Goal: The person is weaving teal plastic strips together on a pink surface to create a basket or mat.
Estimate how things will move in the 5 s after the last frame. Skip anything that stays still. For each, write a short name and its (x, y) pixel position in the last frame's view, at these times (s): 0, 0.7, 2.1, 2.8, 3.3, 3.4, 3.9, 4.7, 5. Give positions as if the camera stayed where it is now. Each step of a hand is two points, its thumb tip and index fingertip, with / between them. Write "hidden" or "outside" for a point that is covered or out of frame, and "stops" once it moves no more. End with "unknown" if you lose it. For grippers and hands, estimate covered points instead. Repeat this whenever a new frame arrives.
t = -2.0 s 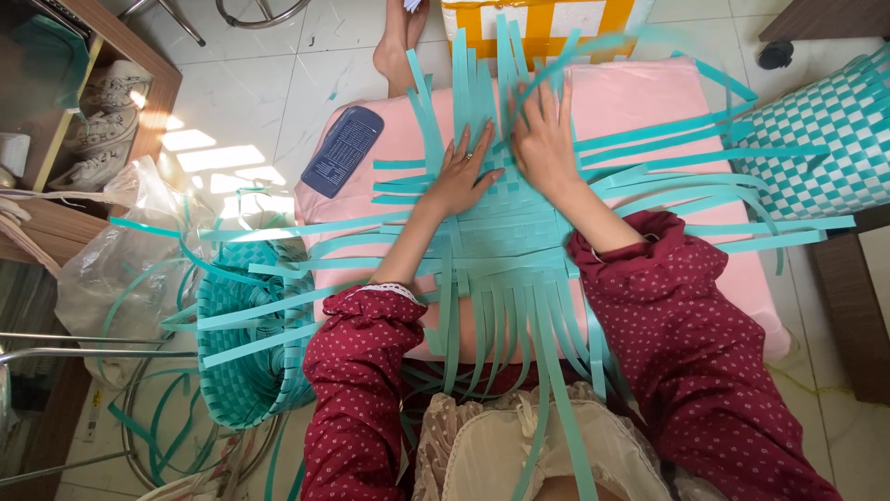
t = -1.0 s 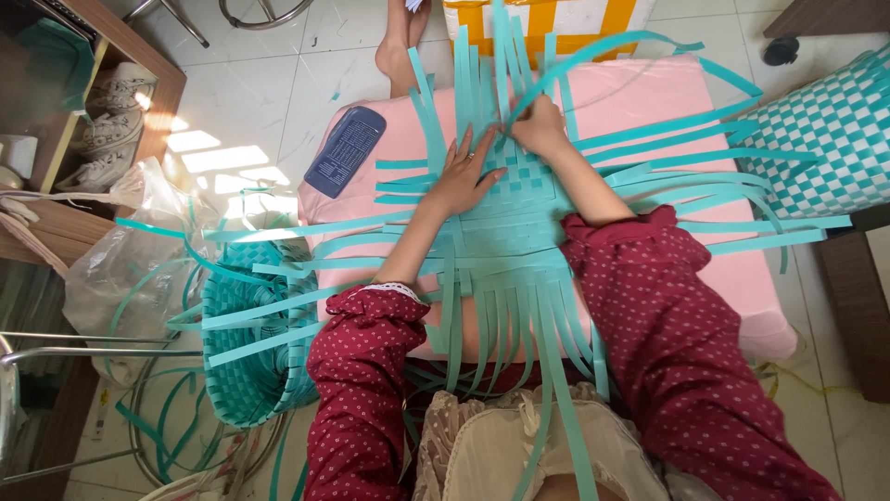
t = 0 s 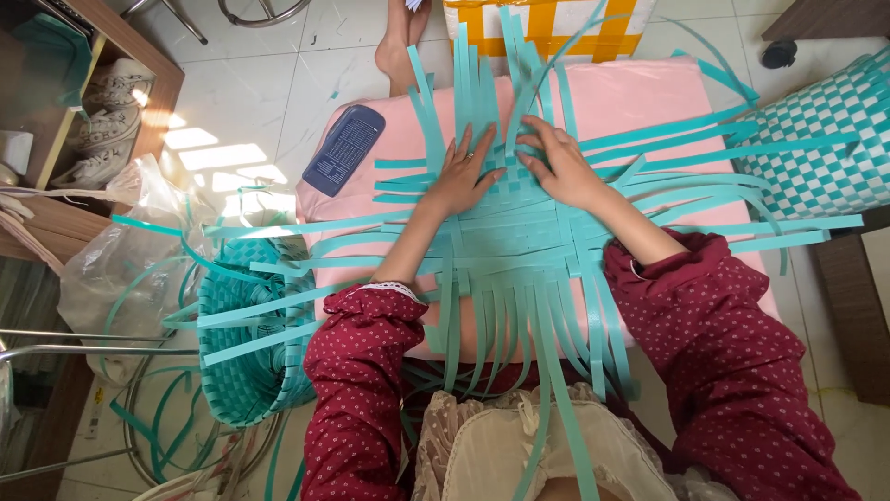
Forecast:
dark teal plastic strip: (556, 60) (588, 72) (593, 95) (609, 120) (610, 128) (612, 127) (615, 125) (613, 118) (605, 93)
left hand: (502, 168)/(493, 126) (499, 168)/(513, 138) stops
right hand: (526, 159)/(522, 114) (551, 150)/(546, 142) (559, 169)/(542, 152) (559, 144)/(553, 126) (585, 140)/(584, 126) (585, 138)/(585, 126) (592, 135)/(598, 138) (590, 142)/(594, 136) (576, 135)/(579, 103)

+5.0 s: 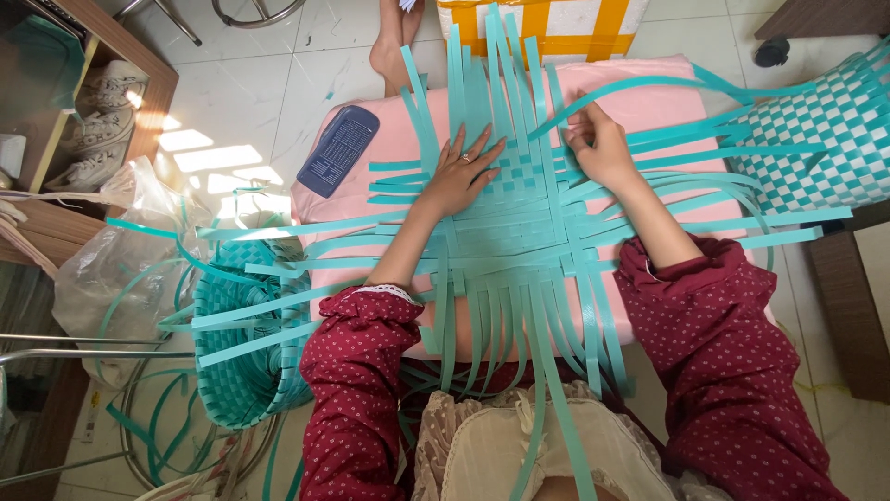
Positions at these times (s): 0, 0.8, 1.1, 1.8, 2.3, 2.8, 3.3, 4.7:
dark teal plastic strip: (598, 93) (608, 121) (608, 122) (607, 124) (607, 138) (605, 139) (606, 128) (654, 126)
left hand: (496, 170)/(506, 141) (496, 170)/(508, 141) (496, 169)/(508, 141) (424, 171)/(419, 126) (430, 190)/(416, 153) (431, 196)/(414, 160) (429, 191)/(414, 158) (211, 246)/(200, 236)
right hand: (570, 135)/(573, 104) (589, 134)/(590, 133) (572, 156)/(563, 130) (528, 177)/(536, 122) (517, 186)/(526, 138) (519, 188)/(531, 141) (514, 183)/(531, 133) (547, 390)/(505, 370)

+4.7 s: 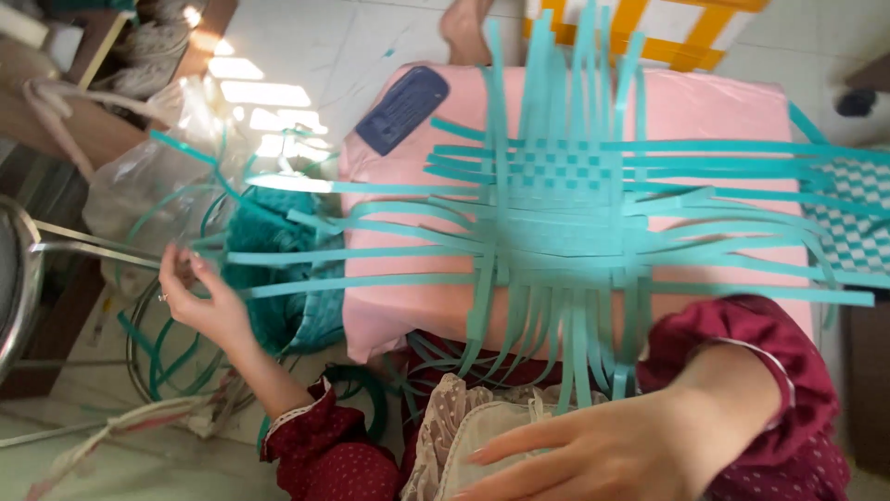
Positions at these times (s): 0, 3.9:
left hand: (204, 256)/(193, 246) (445, 155)/(441, 160)
right hand: (546, 409)/(504, 389) (787, 52)/(867, 17)

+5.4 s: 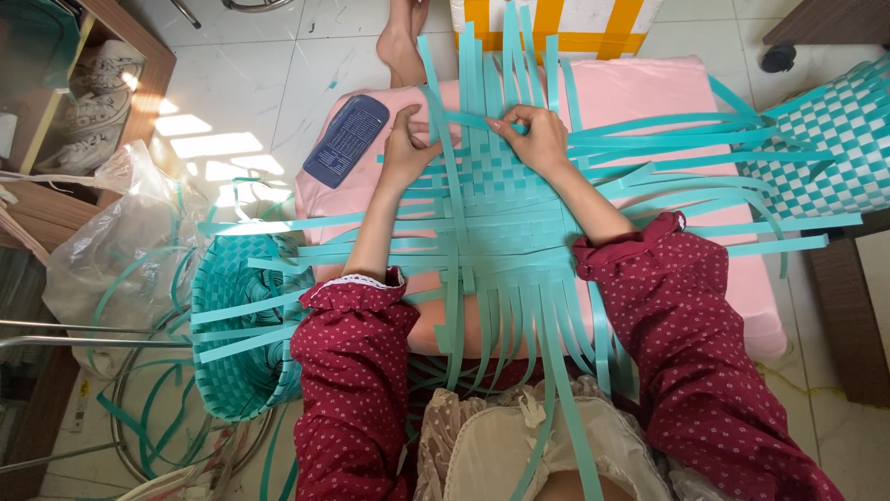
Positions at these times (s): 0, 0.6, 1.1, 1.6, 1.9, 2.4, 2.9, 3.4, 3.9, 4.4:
dark teal plastic strip: (591, 132) (586, 135) (582, 110) (580, 99) (573, 83) (572, 82) (567, 62) (577, 97) (580, 107) (581, 111)
left hand: (448, 142)/(421, 110) (451, 139)/(450, 128) (431, 139)/(417, 128) (440, 145)/(439, 127) (437, 137)/(428, 137) (436, 135)/(427, 140) (434, 137)/(425, 140) (435, 135)/(423, 143) (435, 136)/(422, 140) (387, 104)/(386, 96)
right hand: (495, 121)/(504, 130) (483, 127)/(493, 129) (477, 149)/(474, 143) (475, 143)/(472, 131) (467, 134)/(475, 113) (456, 112)/(475, 88) (461, 121)/(466, 108) (477, 149)/(460, 142) (463, 134)/(468, 128) (467, 137)/(471, 133)

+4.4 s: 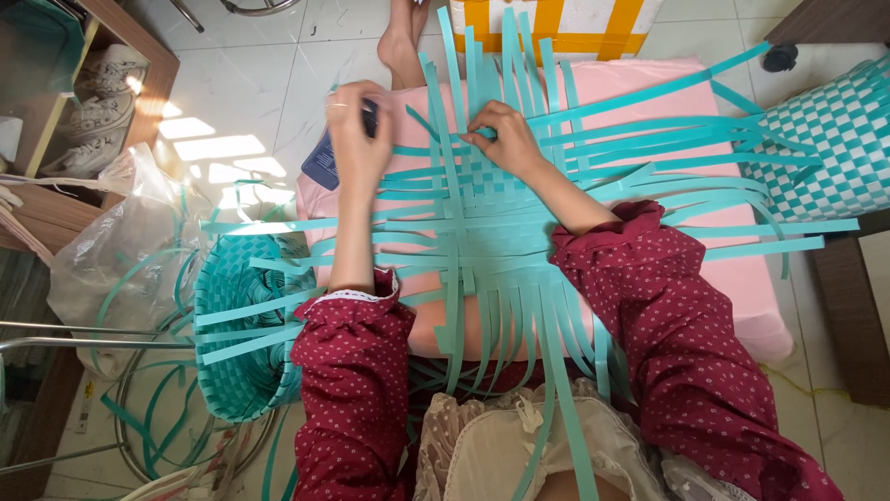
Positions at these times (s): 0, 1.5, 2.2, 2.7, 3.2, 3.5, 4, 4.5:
dark teal plastic strip: (581, 111) (585, 117) (572, 85) (556, 62) (551, 80) (558, 91) (554, 80) (574, 98)
left hand: (386, 106)/(384, 97) (468, 151)/(477, 117) (471, 151)/(477, 132) (471, 151)/(479, 126) (475, 150)/(483, 131) (475, 151)/(478, 136) (471, 137)/(470, 132) (466, 141)/(475, 118)
right hand: (467, 138)/(471, 133) (527, 152)/(517, 152) (500, 125)/(491, 118) (488, 109)/(488, 86) (479, 86)/(485, 84) (477, 93)/(484, 86) (494, 140)/(501, 134) (494, 124)/(485, 102)

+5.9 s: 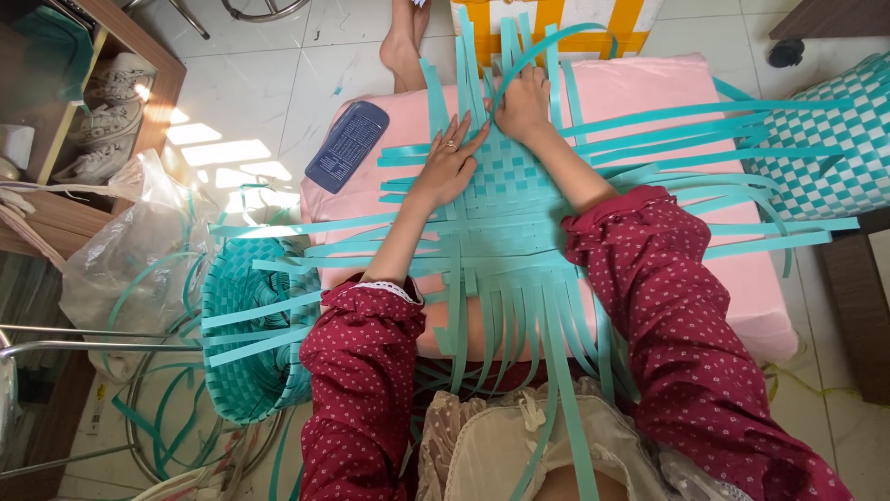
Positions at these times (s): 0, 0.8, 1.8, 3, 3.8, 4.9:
dark teal plastic strip: (545, 43) (554, 68) hidden (557, 56) (556, 74) (579, 77)
right hand: (496, 100)/(504, 73) (493, 89)/(505, 83) (533, 135)/(528, 124) (518, 128)/(533, 129) (513, 138)/(526, 109) (504, 141)/(521, 105)

